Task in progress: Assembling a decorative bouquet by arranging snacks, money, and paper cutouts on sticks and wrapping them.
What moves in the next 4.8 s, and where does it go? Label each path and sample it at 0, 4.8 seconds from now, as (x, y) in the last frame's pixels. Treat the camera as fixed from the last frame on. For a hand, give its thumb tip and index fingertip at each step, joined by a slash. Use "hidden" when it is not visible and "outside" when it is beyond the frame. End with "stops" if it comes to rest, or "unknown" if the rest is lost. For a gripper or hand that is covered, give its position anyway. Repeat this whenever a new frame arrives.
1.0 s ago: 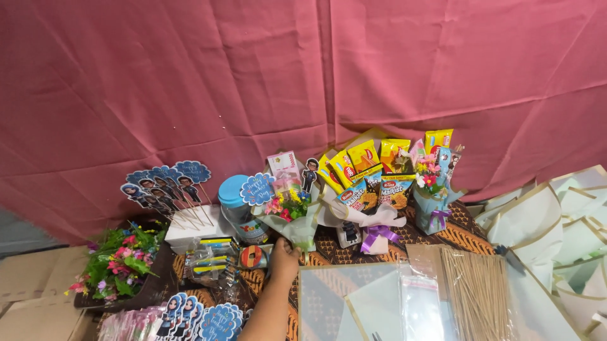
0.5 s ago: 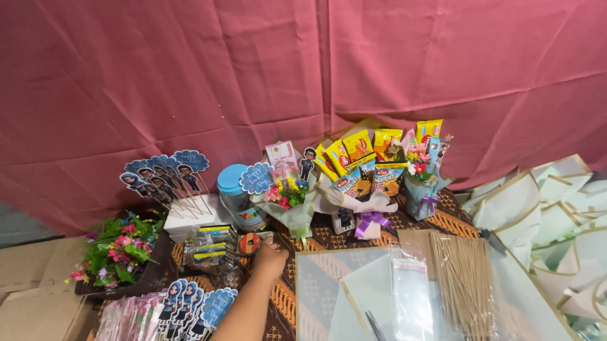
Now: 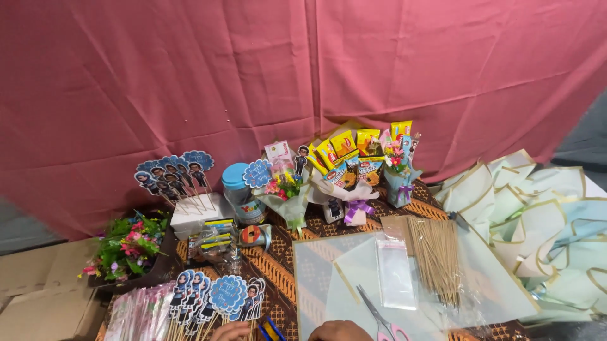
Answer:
left hand: (252, 339)/(254, 329) outside

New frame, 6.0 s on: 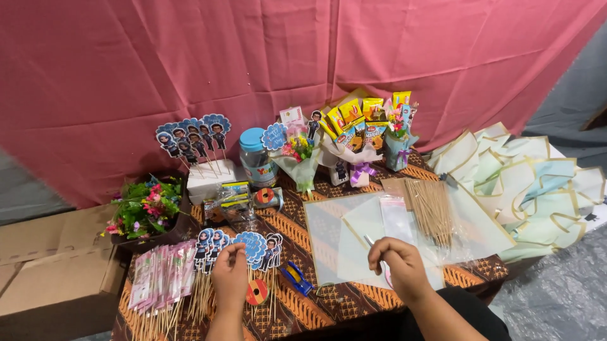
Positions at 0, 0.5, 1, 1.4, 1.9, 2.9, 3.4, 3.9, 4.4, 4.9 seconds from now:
left hand: (242, 254)/(245, 245) (274, 253)/(278, 246) (275, 263)/(277, 253) (277, 265)/(284, 252) (285, 281)/(298, 265) (286, 265)/(294, 242) (288, 261)/(293, 241) (290, 262)/(295, 245) (288, 259)/(294, 248) (235, 256)/(236, 242)
right hand: (382, 254)/(373, 262) (353, 238)/(342, 240) (349, 239)/(338, 240) (346, 245)/(337, 246) (333, 264)/(329, 263) (340, 254)/(338, 254) (367, 248)/(366, 248) (407, 248)/(405, 248) (411, 250)/(409, 250) (394, 245)/(393, 245)

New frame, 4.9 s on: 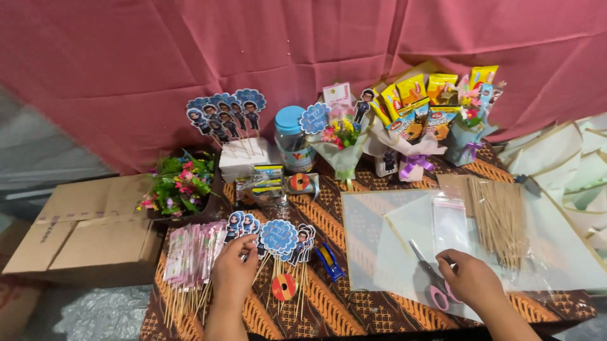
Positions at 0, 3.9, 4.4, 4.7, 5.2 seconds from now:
pale pink paper cone with green bow: (580, 180) (580, 180) outside outside (383, 277)
right hand: (443, 264)/(441, 263) outside outside outside (432, 328)/(423, 315)

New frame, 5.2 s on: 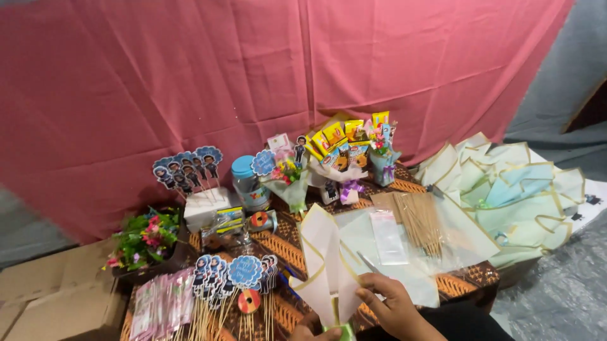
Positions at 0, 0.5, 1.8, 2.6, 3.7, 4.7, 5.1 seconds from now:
pale pink paper cone with green bow: (329, 273) (302, 267) (307, 262) (314, 271) (312, 275) (279, 271) (275, 302)
left hand: (333, 331)/(333, 305) (318, 319)/(311, 298) (310, 305)/(293, 274) (329, 324)/(319, 300) (331, 315)/(320, 304) (313, 312)/(301, 284) (313, 313)/(301, 289)
right hand: (357, 290)/(353, 284) (327, 329)/(320, 304) (325, 316)/(323, 304) (334, 309)/(335, 310) (394, 252)/(380, 252) (322, 322)/(320, 285) (321, 321)/(317, 289)

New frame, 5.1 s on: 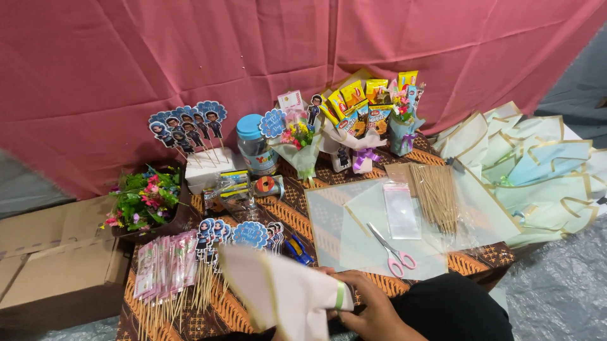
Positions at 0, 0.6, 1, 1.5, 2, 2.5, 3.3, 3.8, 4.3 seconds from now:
pale pink paper cone with green bow: (285, 289) (357, 263) (364, 309) (271, 265) (266, 263) (262, 273) (262, 279) (254, 276) (165, 240)
left hand: (323, 300)/(311, 273) (336, 318)/(320, 283) outside/(325, 313) (286, 314)/(282, 298) (274, 309)/(282, 299) (275, 315)/(285, 299) (280, 339)/(292, 303) (288, 320)/(287, 304) (216, 279)/(206, 264)
right hand: (336, 314)/(333, 280) (397, 271)/(392, 269) (385, 283)/(383, 276) (364, 276)/(357, 264) (306, 328)/(298, 319) (306, 328)/(297, 325) (313, 336)/(300, 327) (301, 335)/(299, 317) (309, 297)/(303, 291)

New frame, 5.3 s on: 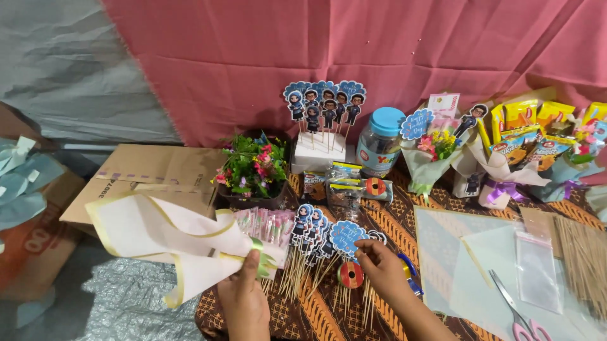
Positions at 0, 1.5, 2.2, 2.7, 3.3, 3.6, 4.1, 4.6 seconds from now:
pale pink paper cone with green bow: (185, 242) (104, 280) (109, 271) (111, 264) (117, 261) (125, 257) (329, 225) (457, 287)
pink banknote on a stick: hidden hidden hidden hidden (262, 236) (267, 227) (368, 240) (558, 283)
left hand: (256, 259)/(230, 239) (175, 252)/(170, 257) (175, 253)/(171, 253) (177, 246)/(172, 246) (181, 246)/(177, 245) (186, 246)/(180, 247) (327, 305)/(329, 261) outside/(445, 296)
right hand: (358, 257)/(355, 248) (266, 277)/(263, 277) (240, 246)/(251, 210) (249, 230)/(260, 212) (259, 225)/(264, 230) (279, 216)/(281, 217) (372, 241)/(364, 243) (578, 287)/(574, 274)

